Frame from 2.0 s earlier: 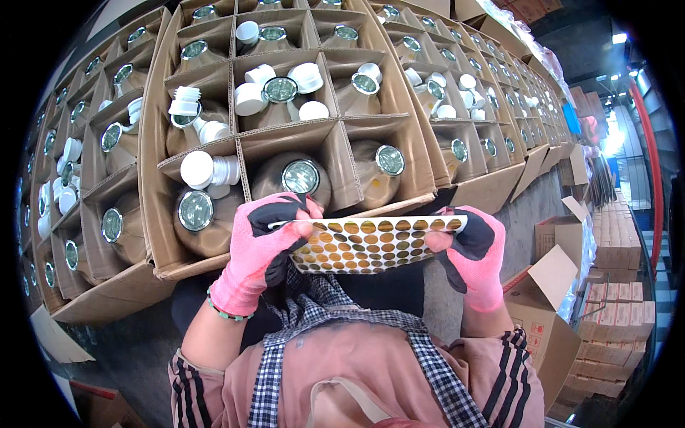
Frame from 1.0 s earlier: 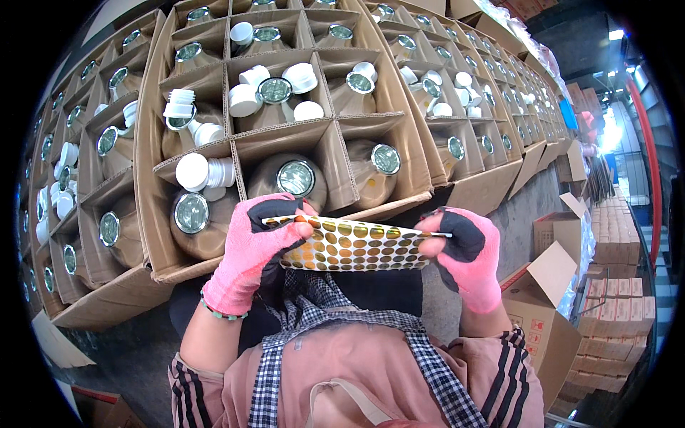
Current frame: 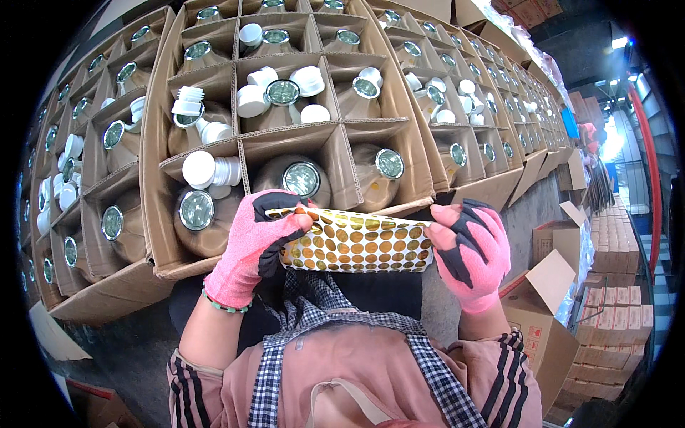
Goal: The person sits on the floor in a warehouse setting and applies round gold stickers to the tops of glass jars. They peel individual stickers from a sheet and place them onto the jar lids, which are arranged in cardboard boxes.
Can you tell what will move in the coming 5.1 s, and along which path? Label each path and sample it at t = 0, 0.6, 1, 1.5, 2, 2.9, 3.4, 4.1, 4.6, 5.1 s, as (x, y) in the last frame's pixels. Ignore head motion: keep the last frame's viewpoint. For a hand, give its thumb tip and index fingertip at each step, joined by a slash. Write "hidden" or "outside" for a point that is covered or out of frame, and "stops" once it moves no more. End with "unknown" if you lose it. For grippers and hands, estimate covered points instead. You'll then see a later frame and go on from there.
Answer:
sheet of round gold stickers: (359, 242) (371, 252) (393, 293) (392, 296) (380, 257) (348, 214) (344, 211) (342, 212) (340, 212) (349, 219)
left hand: (310, 218)/(309, 213) (346, 233)/(339, 230) (391, 286)/(384, 256) (390, 280)/(387, 245) (367, 249)/(358, 237) (309, 205)/(310, 199) (300, 199)/(301, 196) (304, 202)/(305, 194) (304, 201)/(307, 194) (311, 205)/(310, 200)
right hand: (436, 245)/(432, 225) (464, 231)/(474, 219) (229, 239)/(220, 232) (214, 230)/(208, 221) (271, 145)/(263, 117) (420, 206)/(429, 194) (415, 200)/(421, 185) (413, 201)/(401, 179) (412, 205)/(402, 189) (404, 105)/(406, 96)

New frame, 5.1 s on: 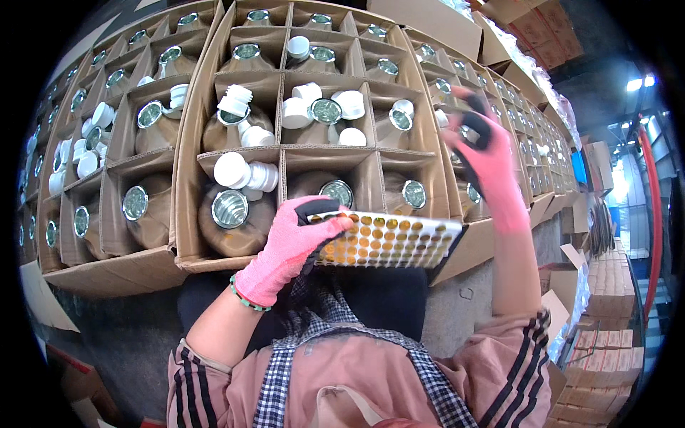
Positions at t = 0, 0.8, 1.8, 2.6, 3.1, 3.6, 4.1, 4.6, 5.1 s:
sheet of round gold stickers: (383, 241) (389, 247) (389, 241) (383, 236) (392, 248) (392, 260) (402, 256) (382, 228) (381, 234)
left hand: (351, 223)/(349, 218) (360, 230)/(358, 225) (351, 224)/(351, 218) (347, 218)/(346, 211) (363, 232)/(359, 226) (373, 242)/(369, 234) (371, 237)/(368, 231) (350, 214)/(349, 209) (354, 229)/(353, 221)
right hand: (444, 146)/(447, 138) (423, 121)/(428, 110) (448, 240)/(453, 229) (448, 243)/(454, 227) (424, 170)/(429, 161) (335, 135)/(332, 128) (341, 106)/(342, 90) (439, 229)/(451, 207) (432, 230)/(441, 215)

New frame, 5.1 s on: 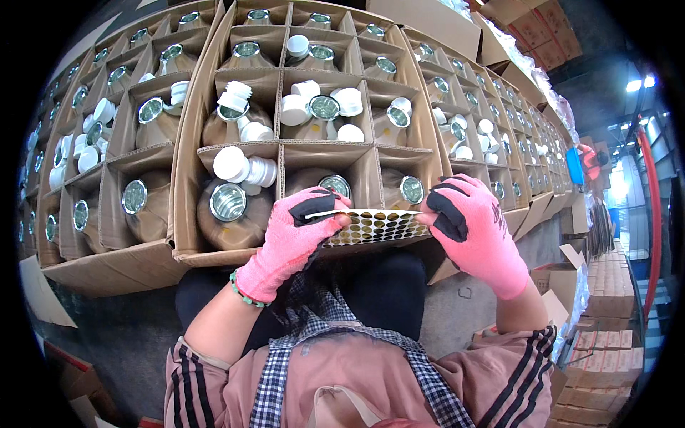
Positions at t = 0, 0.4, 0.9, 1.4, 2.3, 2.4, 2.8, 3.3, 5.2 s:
sheet of round gold stickers: (372, 227) (370, 227) (366, 225) (363, 221) (384, 232) (385, 232) (380, 232) (380, 212) (364, 222)
left hand: (345, 223)/(344, 215) (345, 220)/(341, 213) (340, 210)/(341, 205) (341, 201)/(341, 196) (372, 214)/(364, 202) (371, 215)/(366, 204) (370, 213)/(366, 205) (353, 205)/(350, 200) (334, 209)/(335, 203)
right hand: (424, 222)/(433, 206) (422, 221)/(430, 203) (422, 226)/(424, 214) (422, 226)/(419, 213) (236, 134)/(231, 118) (238, 128)/(233, 117) (235, 119)/(222, 108) (384, 160)/(387, 115) (414, 216)/(412, 198)

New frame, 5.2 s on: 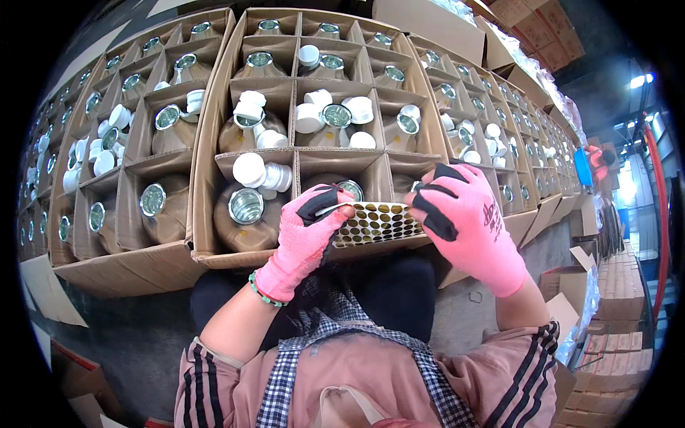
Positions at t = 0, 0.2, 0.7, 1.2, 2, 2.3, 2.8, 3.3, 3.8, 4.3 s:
sheet of round gold stickers: (377, 224) (370, 222) (373, 215) (366, 205) (350, 207) (356, 204) (335, 175) (290, 184) (286, 203) (284, 195)
left hand: (348, 212)/(348, 207) (344, 210)/(344, 209) (338, 202)/(338, 198) (325, 204)/(324, 196) (313, 202)/(310, 194) (318, 198)/(310, 193) (279, 187)/(273, 174) (257, 206)/(249, 190) (257, 208)/(253, 190) (256, 192)/(251, 183)
right hand: (423, 217)/(421, 200) (423, 218)/(417, 202) (429, 204)/(431, 184) (389, 75)/(392, 70) (404, 61)/(410, 56) (403, 106)/(407, 99) (383, 158)/(384, 126) (332, 170)/(331, 150) (329, 170)/(323, 154) (348, 172)/(329, 154)

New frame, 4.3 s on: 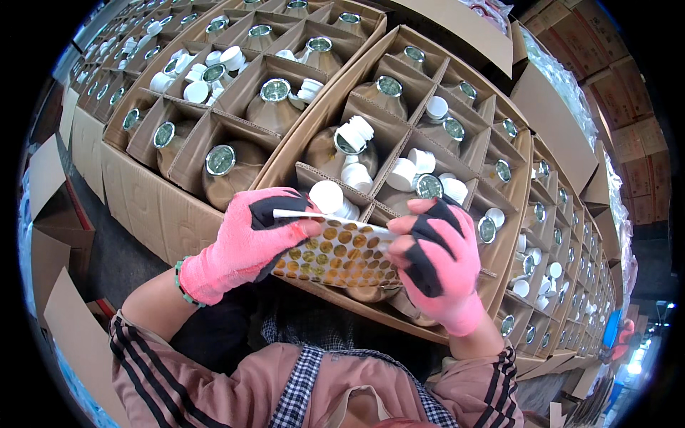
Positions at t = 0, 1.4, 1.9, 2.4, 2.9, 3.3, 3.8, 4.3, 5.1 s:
sheet of round gold stickers: (337, 251) (313, 240) (324, 239) (316, 246) (309, 239) (315, 219) (315, 224) (308, 230) (307, 234)
left hand: (315, 231)/(315, 218) (267, 208)/(271, 208) (302, 235)/(298, 221) (296, 232)/(298, 220) (290, 219)/(292, 209) (268, 194)/(274, 191) (267, 203)/(275, 196) (285, 212)/(287, 201) (288, 220)/(294, 206)
right hand: (406, 264)/(399, 244) (426, 138)/(430, 125) (357, 232)/(365, 217) (369, 232)/(366, 216) (371, 226)/(359, 221) (390, 100)/(393, 93) (381, 98)/(378, 86) (321, 219)/(330, 189) (348, 218)/(344, 209)

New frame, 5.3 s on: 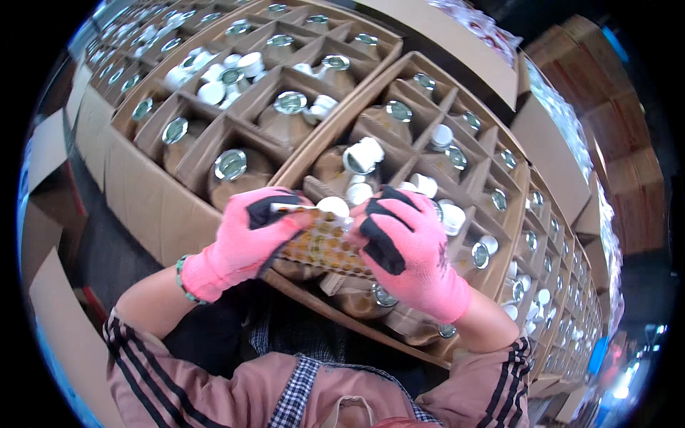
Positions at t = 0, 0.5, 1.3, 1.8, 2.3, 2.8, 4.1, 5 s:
sheet of round gold stickers: (323, 242) (305, 225) (302, 227) (315, 210) (312, 240) (309, 231) (320, 216) (305, 220)
left hand: (303, 221)/(307, 209) (248, 195)/(249, 182) (243, 202)/(245, 183) (264, 183)/(267, 178) (300, 219)/(300, 213) (289, 212)/(291, 207) (271, 186)/(273, 185) (277, 187)/(282, 179)
right hand: (363, 250)/(359, 225) (509, 162)/(515, 162) (501, 158)/(504, 147) (365, 216)/(377, 192) (332, 226)/(339, 205) (337, 229)/(334, 206) (463, 123)/(464, 109) (300, 184)/(304, 177)

